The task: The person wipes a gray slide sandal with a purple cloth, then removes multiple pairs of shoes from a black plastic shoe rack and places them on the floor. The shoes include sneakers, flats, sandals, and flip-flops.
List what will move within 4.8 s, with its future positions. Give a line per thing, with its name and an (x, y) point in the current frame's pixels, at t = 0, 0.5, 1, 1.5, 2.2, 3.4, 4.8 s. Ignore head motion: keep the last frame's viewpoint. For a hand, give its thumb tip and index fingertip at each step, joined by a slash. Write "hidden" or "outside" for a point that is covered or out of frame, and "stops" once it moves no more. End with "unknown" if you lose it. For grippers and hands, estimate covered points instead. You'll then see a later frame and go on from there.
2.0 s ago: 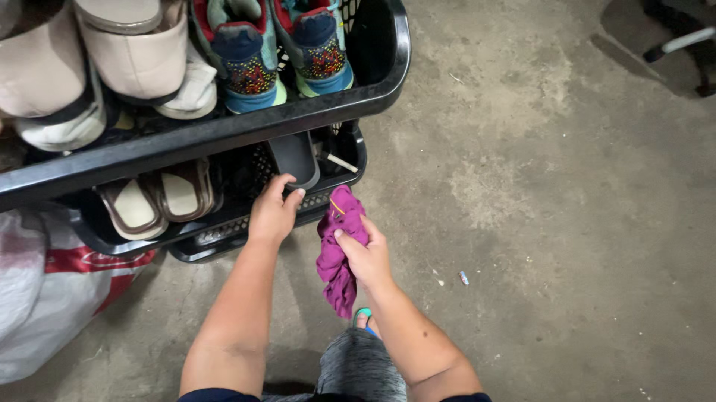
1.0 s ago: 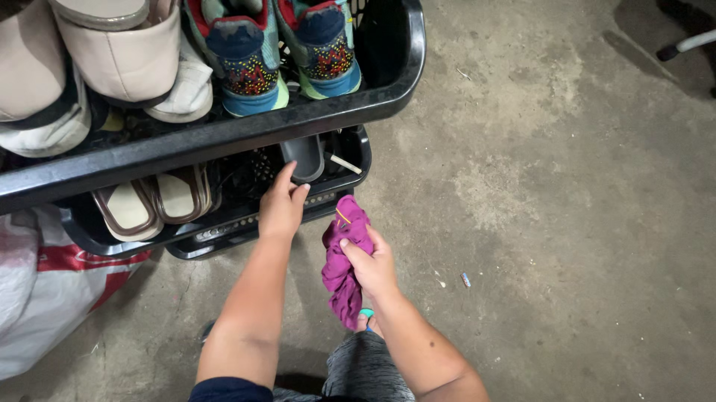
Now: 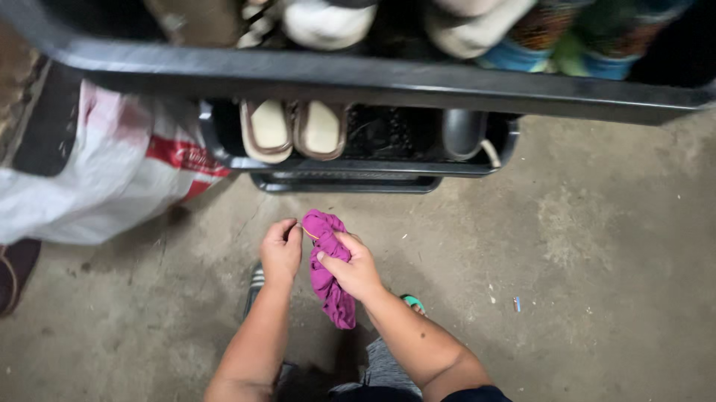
purple cloth: (328, 266) (290, 289) (290, 291) (295, 287) (300, 271) (319, 255) (343, 284)
gray slide sandal with white stripes: (256, 286) (256, 286) (256, 286) (265, 285) (284, 257) (281, 262) (300, 251)
left hand: (297, 226)/(295, 222) (238, 264)/(236, 259) (262, 286)/(258, 281) (277, 285)/(273, 280) (285, 272)/(281, 264) (267, 295)/(273, 273) (285, 292)/(289, 255)
right hand: (320, 255)/(322, 237) (280, 280)/(288, 261) (282, 282)/(289, 268) (288, 277)/(291, 265) (298, 264)/(299, 253) (306, 251)/(334, 221) (336, 276)/(361, 258)

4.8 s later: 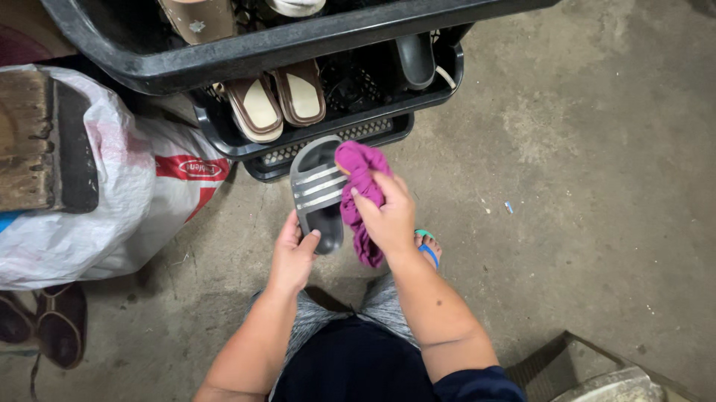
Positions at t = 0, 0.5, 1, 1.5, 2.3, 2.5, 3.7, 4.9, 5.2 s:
purple cloth: (361, 195) (330, 182) (373, 189) (359, 196) (333, 189) (352, 194) (328, 225) (340, 186) (320, 192)
gray slide sandal with white stripes: (319, 192) (319, 203) (310, 202) (315, 207) (312, 224) (313, 214) (324, 185) (313, 222) (315, 229)
left hand: (318, 232)/(311, 204) (316, 232)/(309, 204) (303, 238)/(301, 206) (309, 239)/(305, 207) (300, 249)/(298, 220) (303, 246)/(294, 214) (316, 238)/(303, 200) (309, 236)/(302, 210) (306, 246)/(302, 222)
right hand: (355, 191)/(368, 172) (321, 221)/(328, 190) (373, 186)/(378, 167) (356, 194)/(351, 174) (329, 212)/(333, 186) (349, 190)/(350, 174) (318, 230)/(325, 222) (341, 226)/(336, 201) (320, 224)/(322, 189)

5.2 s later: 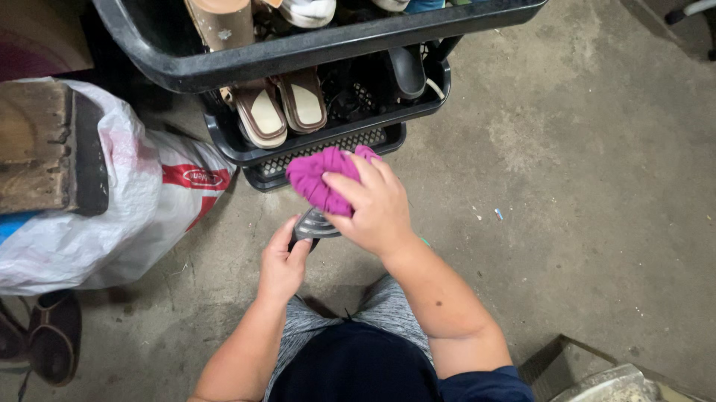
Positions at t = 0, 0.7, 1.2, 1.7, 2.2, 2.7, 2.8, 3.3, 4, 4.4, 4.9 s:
purple cloth: (324, 179) (365, 206) (360, 210) (326, 183) (324, 211) (368, 224) (372, 222) (390, 208) (445, 165) (452, 160) (464, 164)
gray slide sandal with white stripes: (315, 222) (319, 210) (307, 193) (316, 231) (311, 176) (323, 177) (330, 173) (370, 150) (392, 95) (389, 75) (385, 78)
left hand: (307, 239)/(303, 216) (309, 234)/(308, 206) (308, 225)/(295, 195) (322, 228)/(320, 213) (309, 210)/(294, 187) (319, 202)/(309, 181) (325, 198)/(315, 175) (360, 184)/(346, 160) (386, 144)/(370, 126) (379, 104)/(368, 91) (371, 90)/(354, 80)
right hand: (323, 208)/(327, 174) (369, 188)/(359, 178) (355, 209)/(358, 192) (318, 226)/(308, 195) (319, 244)/(329, 212) (367, 212)/(365, 204) (372, 209)/(370, 198) (379, 199)/(384, 178) (445, 157)/(448, 145) (454, 150)/(458, 138) (466, 154)/(468, 145)

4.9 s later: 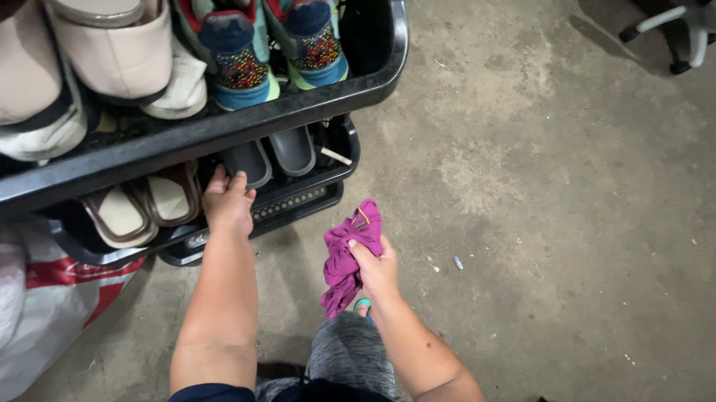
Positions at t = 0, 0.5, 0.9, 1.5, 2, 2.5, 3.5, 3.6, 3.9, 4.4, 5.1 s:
purple cloth: (350, 254) (361, 240) (357, 237) (373, 225) (386, 198) (373, 162) (355, 131) (354, 130) (347, 114) stops
left hand: (241, 173)/(225, 161) (242, 174)/(221, 163) (246, 182)/(222, 171) (326, 198)/(326, 184) (349, 168)/(334, 152) (335, 160)/(330, 152) (329, 185)/(321, 175) (324, 188)/(315, 179) (318, 194)/(310, 182) (301, 193)/(294, 177) (299, 98)/(279, 73)
right hand: (352, 243)/(356, 228) (367, 227)/(371, 217) (359, 227)/(363, 218) (375, 216)/(378, 206) (385, 192)/(387, 179) (371, 159)/(382, 149) (349, 149)/(352, 126) (353, 147)/(364, 130) (359, 152)/(367, 140) (310, 176)/(314, 158) (322, 72)/(330, 35)

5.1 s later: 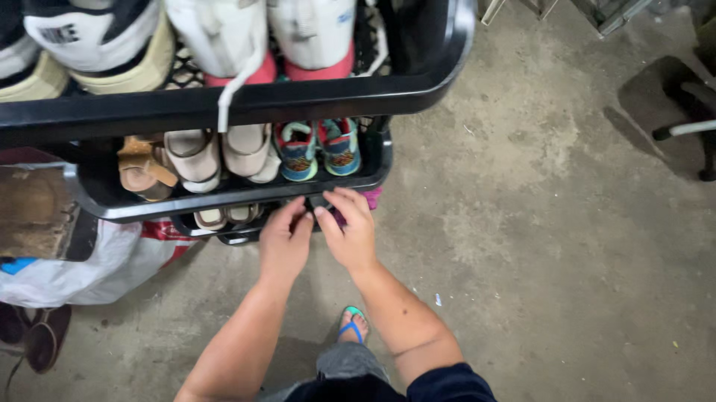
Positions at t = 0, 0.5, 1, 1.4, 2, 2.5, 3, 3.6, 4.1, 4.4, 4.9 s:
navy and turquoise sneaker: (295, 139) (295, 139) hidden hidden hidden hidden hidden (289, 109) (242, 130) (165, 178) (86, 310)
navy and turquoise sneaker: (336, 133) (336, 133) hidden hidden hidden hidden hidden (343, 103) (317, 114) (248, 135) (142, 257)
left hand: (309, 216)/(302, 199) (317, 170)/(307, 153) (283, 126)/(275, 125) (295, 76)/(287, 68) (302, 68)/(294, 53) (306, 78)/(297, 57) (309, 85)/(301, 55) (308, 142)/(304, 119) (286, 184)/(272, 174) (236, 248)/(215, 254) (156, 356)/(128, 370)
right hand: (321, 212)/(329, 195) (338, 169)/(347, 151) (325, 131)/(327, 120) (317, 94)/(318, 90) (319, 85)/(322, 80) (326, 80)/(330, 74) (330, 84)/(336, 74) (328, 125)/(354, 95) (304, 164)/(339, 140) (260, 226)/(293, 203) (175, 332)/(178, 306)

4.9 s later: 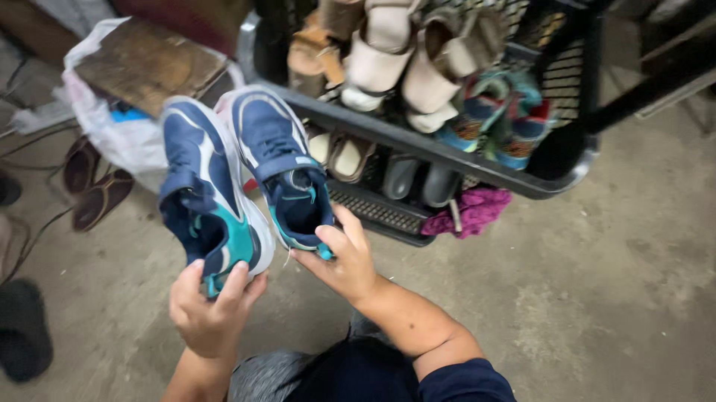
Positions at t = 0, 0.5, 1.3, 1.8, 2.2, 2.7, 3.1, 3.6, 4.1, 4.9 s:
navy and turquoise sneaker: (210, 190) (230, 256) (251, 291) (251, 291) (251, 291) (251, 291) (251, 291) hidden hidden hidden
navy and turquoise sneaker: (280, 168) (271, 247) (317, 229) stops
teal sneaker with red lining: (475, 112) (475, 112) (475, 112) (475, 112) (475, 112) (479, 100) (476, 104) (476, 93) (413, 95) (222, 247)
teal sneaker with red lining: (524, 126) (524, 126) (524, 126) (524, 126) (524, 126) (546, 109) (539, 110) (563, 91) (535, 92) (252, 230)
left hand: (257, 267)/(240, 265) (244, 301)/(240, 283) (338, 254)/(338, 236) (471, 179)/(472, 160) (482, 139)/(483, 115) (478, 140)/(490, 88) (474, 133)/(483, 104) (466, 116)/(463, 103) (377, 161)/(359, 153) (212, 271)/(205, 263)
right hand: (293, 252)/(321, 228) (261, 288)/(270, 269) (348, 235)/(359, 220) (494, 167)/(516, 157) (519, 144)/(550, 127) (501, 153)/(551, 104) (504, 154)/(532, 124) (524, 145)/(557, 129) (484, 183)/(540, 185) (258, 265)/(269, 244)

